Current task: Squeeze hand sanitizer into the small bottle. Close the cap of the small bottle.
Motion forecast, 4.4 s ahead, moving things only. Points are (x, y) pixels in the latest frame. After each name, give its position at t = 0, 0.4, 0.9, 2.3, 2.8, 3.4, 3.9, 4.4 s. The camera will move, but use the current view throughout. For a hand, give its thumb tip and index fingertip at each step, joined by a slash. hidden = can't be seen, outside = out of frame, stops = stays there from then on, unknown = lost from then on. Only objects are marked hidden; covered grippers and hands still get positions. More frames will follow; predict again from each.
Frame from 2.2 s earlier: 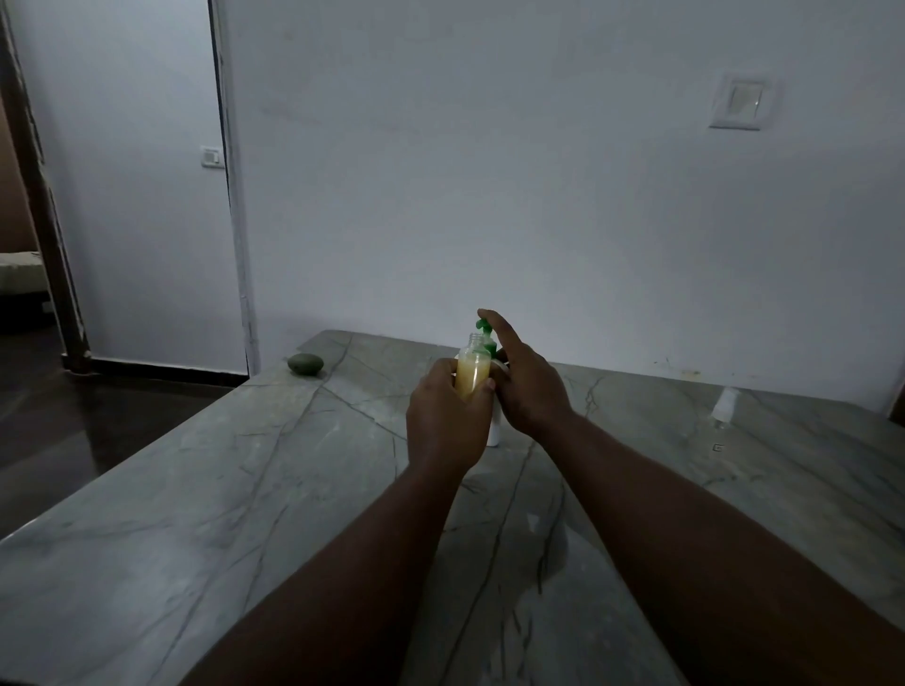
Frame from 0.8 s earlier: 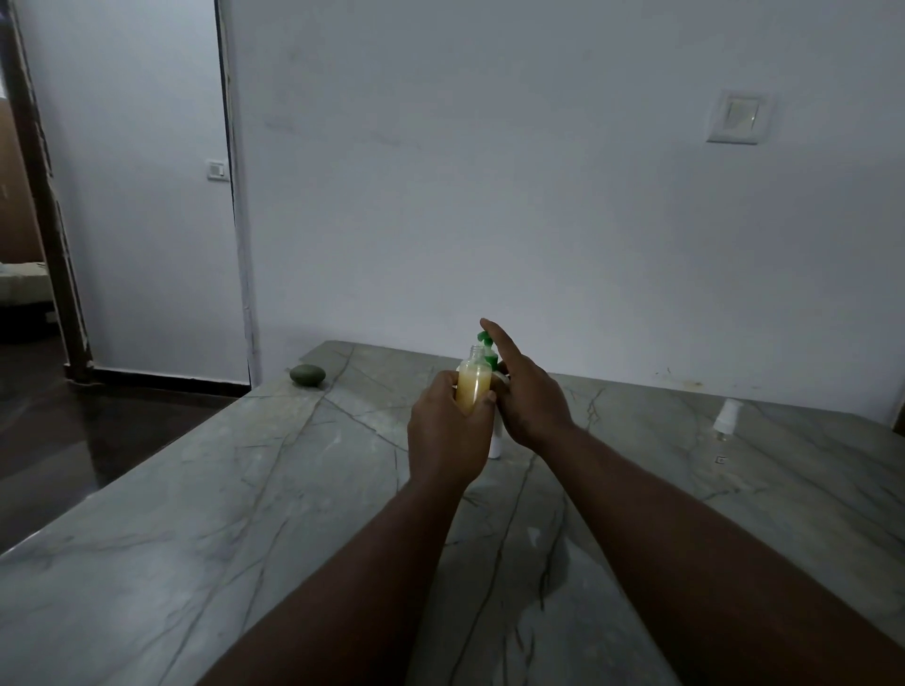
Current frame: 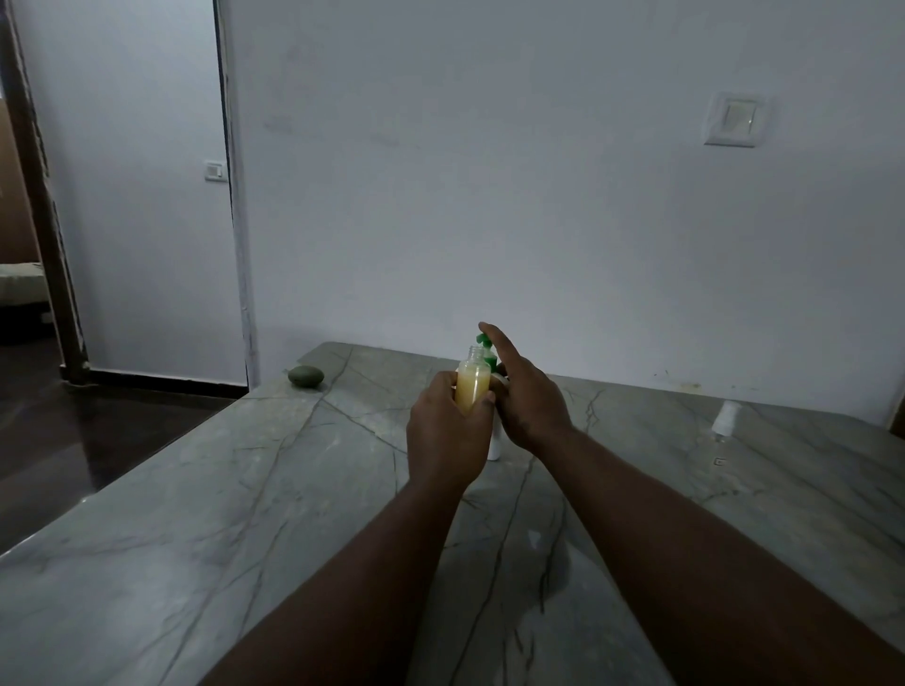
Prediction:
small bottle with yellow liquid: (472, 383) (474, 384) (472, 384) (473, 384) (473, 385) (471, 386) (471, 389) (498, 413)
left hand: (486, 388)/(466, 378) (487, 389)/(468, 382) (486, 389)/(468, 382) (486, 388)/(466, 380) (487, 390)/(466, 381) (485, 389)/(466, 381) (485, 397)/(464, 392) (514, 425)/(487, 411)
right hand: (492, 375)/(487, 325) (493, 378)/(481, 336) (492, 375)/(485, 329) (491, 373)/(489, 321) (491, 375)/(482, 333) (488, 373)/(487, 323) (578, 428)/(571, 381) (749, 501)/(723, 480)

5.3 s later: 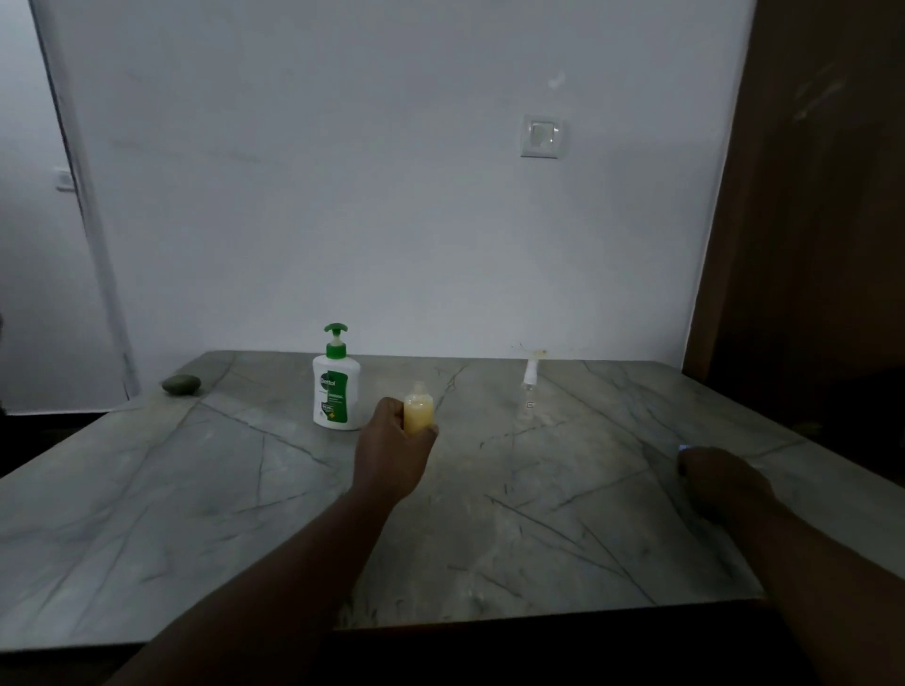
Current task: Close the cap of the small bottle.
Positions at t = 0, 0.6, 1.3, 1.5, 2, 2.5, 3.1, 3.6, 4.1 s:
small bottle with yellow liquid: (419, 413) (475, 418) (504, 421) (502, 421) (451, 406) (414, 381) (412, 383) (416, 380) (422, 384)
blue spray cap with tube: (684, 450) (680, 452) (690, 459) (674, 452) (520, 317) (444, 263) (430, 267) (416, 327) (421, 338)
left hand: (433, 423)/(411, 418) (489, 429)/(464, 424) (517, 432)/(493, 424) (516, 431)/(492, 425) (465, 417)/(440, 410) (432, 393)/(403, 384) (429, 395)/(400, 386) (435, 389)/(406, 379) (440, 392)/(411, 381)
right hand: (697, 468)/(682, 458) (686, 458)/(680, 436) (703, 460)/(698, 454) (681, 449)/(677, 444) (518, 326)/(523, 314) (441, 271)/(445, 252) (425, 279)/(428, 256) (413, 336)/(414, 316) (418, 350)/(418, 322)

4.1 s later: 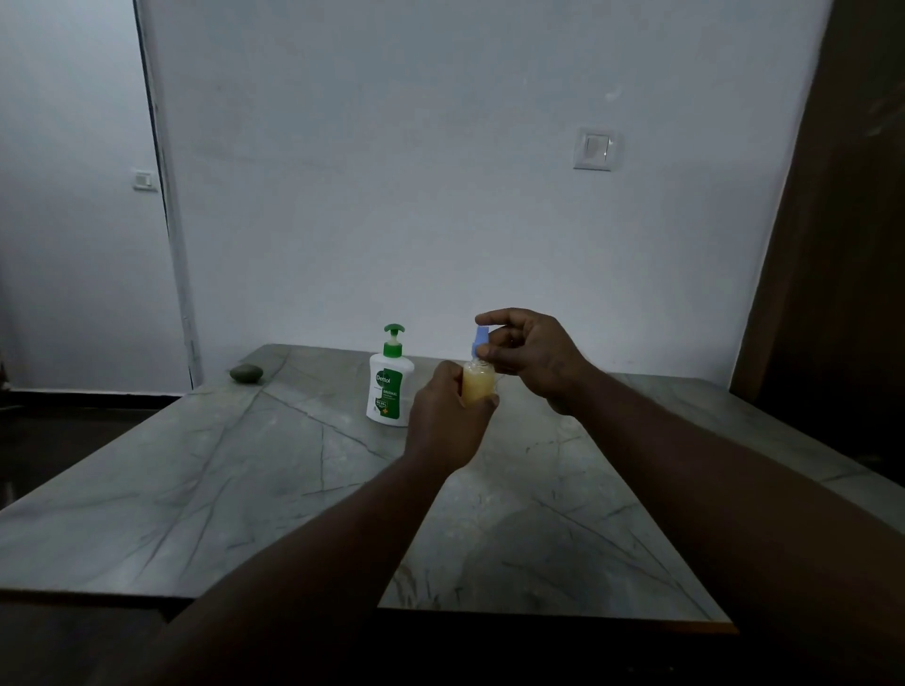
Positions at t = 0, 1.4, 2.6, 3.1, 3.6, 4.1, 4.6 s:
small bottle with yellow liquid: (478, 385) (485, 393) (486, 393) (491, 397) stops
blue spray cap with tube: (481, 341) (491, 350) (491, 351) (496, 359) (498, 365) stops
left hand: (495, 394)/(468, 382) (502, 398)/(476, 386) (503, 400)/(477, 388) (507, 406)/(482, 395) stops
right hand: (478, 353)/(478, 326) (490, 359)/(484, 362) (481, 363)/(489, 354) (496, 368)/(491, 360) (504, 371)/(491, 367) (500, 373)/(490, 371) (494, 376)/(492, 376)

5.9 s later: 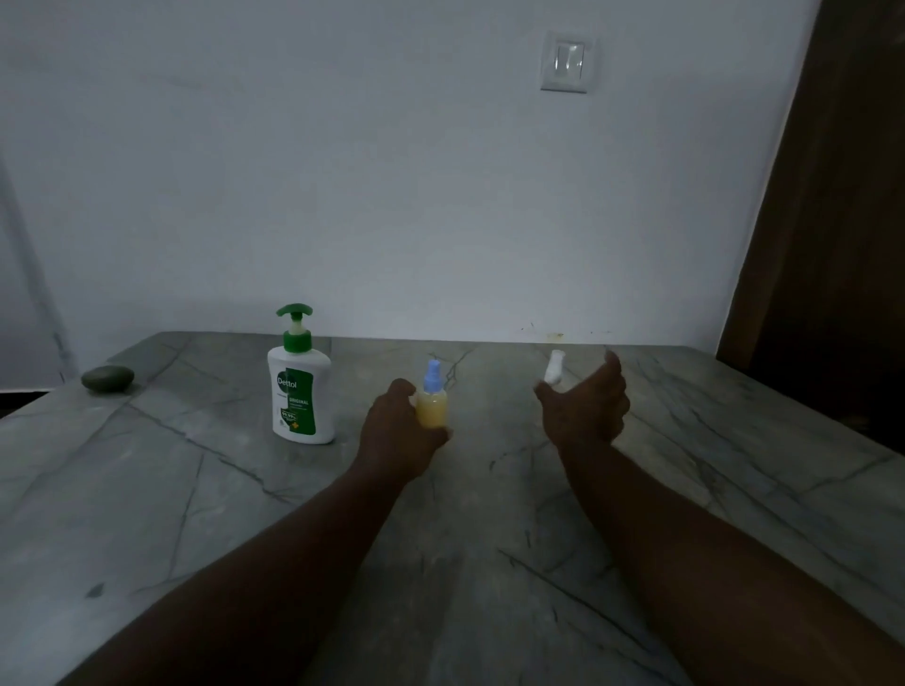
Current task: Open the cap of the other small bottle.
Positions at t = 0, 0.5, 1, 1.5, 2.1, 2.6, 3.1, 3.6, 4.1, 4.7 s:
small bottle with yellow liquid: (431, 409) (424, 415) (416, 421) (407, 429) stops
small clear bottle: (550, 397) (489, 402) (388, 424) (299, 458) (301, 464) (304, 469) (285, 467) (288, 464) (297, 456) (268, 421)
white spray cap with tube: (554, 368) (488, 359) (357, 360) (249, 383) (256, 412) (130, 366) (126, 518) (176, 513) (186, 507) (200, 511)
left hand: (452, 429)/(414, 395) (474, 365)/(465, 339) (397, 364)/(387, 355) (284, 399)/(294, 374) (268, 424)/(289, 390) (194, 370)/(164, 360) (166, 519)/(131, 509) (207, 517)/(171, 497) (193, 518)/(206, 474) (252, 454)/(236, 423)
right hand: (538, 383)/(604, 360) (475, 398)/(486, 404) (372, 423)/(383, 422) (268, 441)/(287, 442) (266, 464)/(291, 460) (263, 482)/(295, 468) (246, 477)/(276, 465) (250, 456)/(280, 450) (265, 458)/(287, 448) (243, 422)/(268, 413)

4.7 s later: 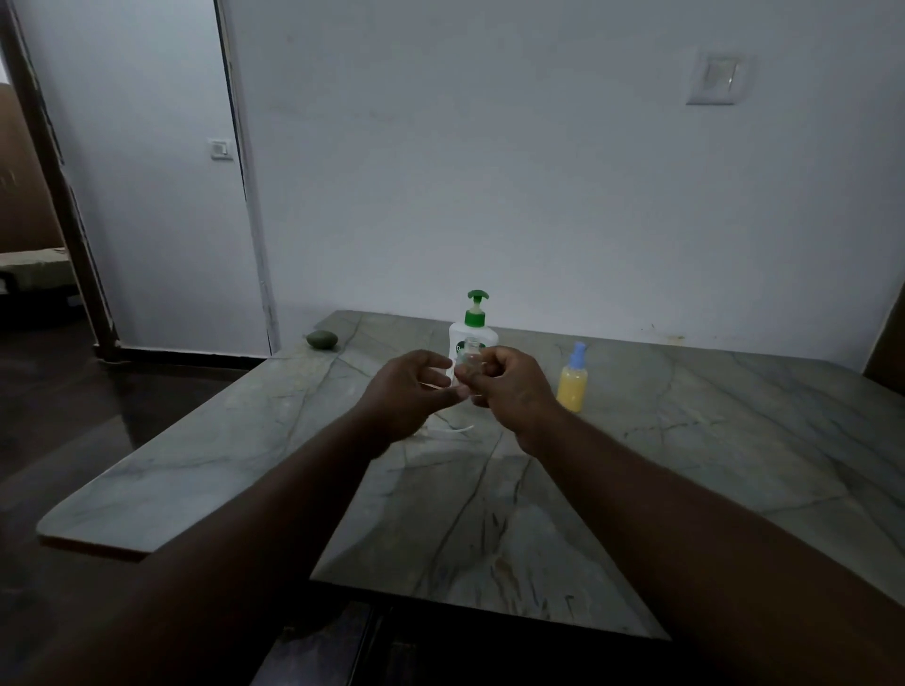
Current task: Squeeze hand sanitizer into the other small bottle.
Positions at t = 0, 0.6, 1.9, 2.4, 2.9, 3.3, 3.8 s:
small clear bottle: (472, 371) (463, 335) (469, 324) (469, 325) (469, 322) stops
left hand: (469, 389)/(451, 370) (476, 350)/(461, 335) (478, 330)/(468, 334) (477, 332)/(467, 336) (477, 330)/(468, 335) stops
right hand: (458, 369)/(469, 366) (495, 278)/(482, 270) (490, 300)/(474, 295) (494, 302)/(475, 296) (491, 301)/(474, 295) stops

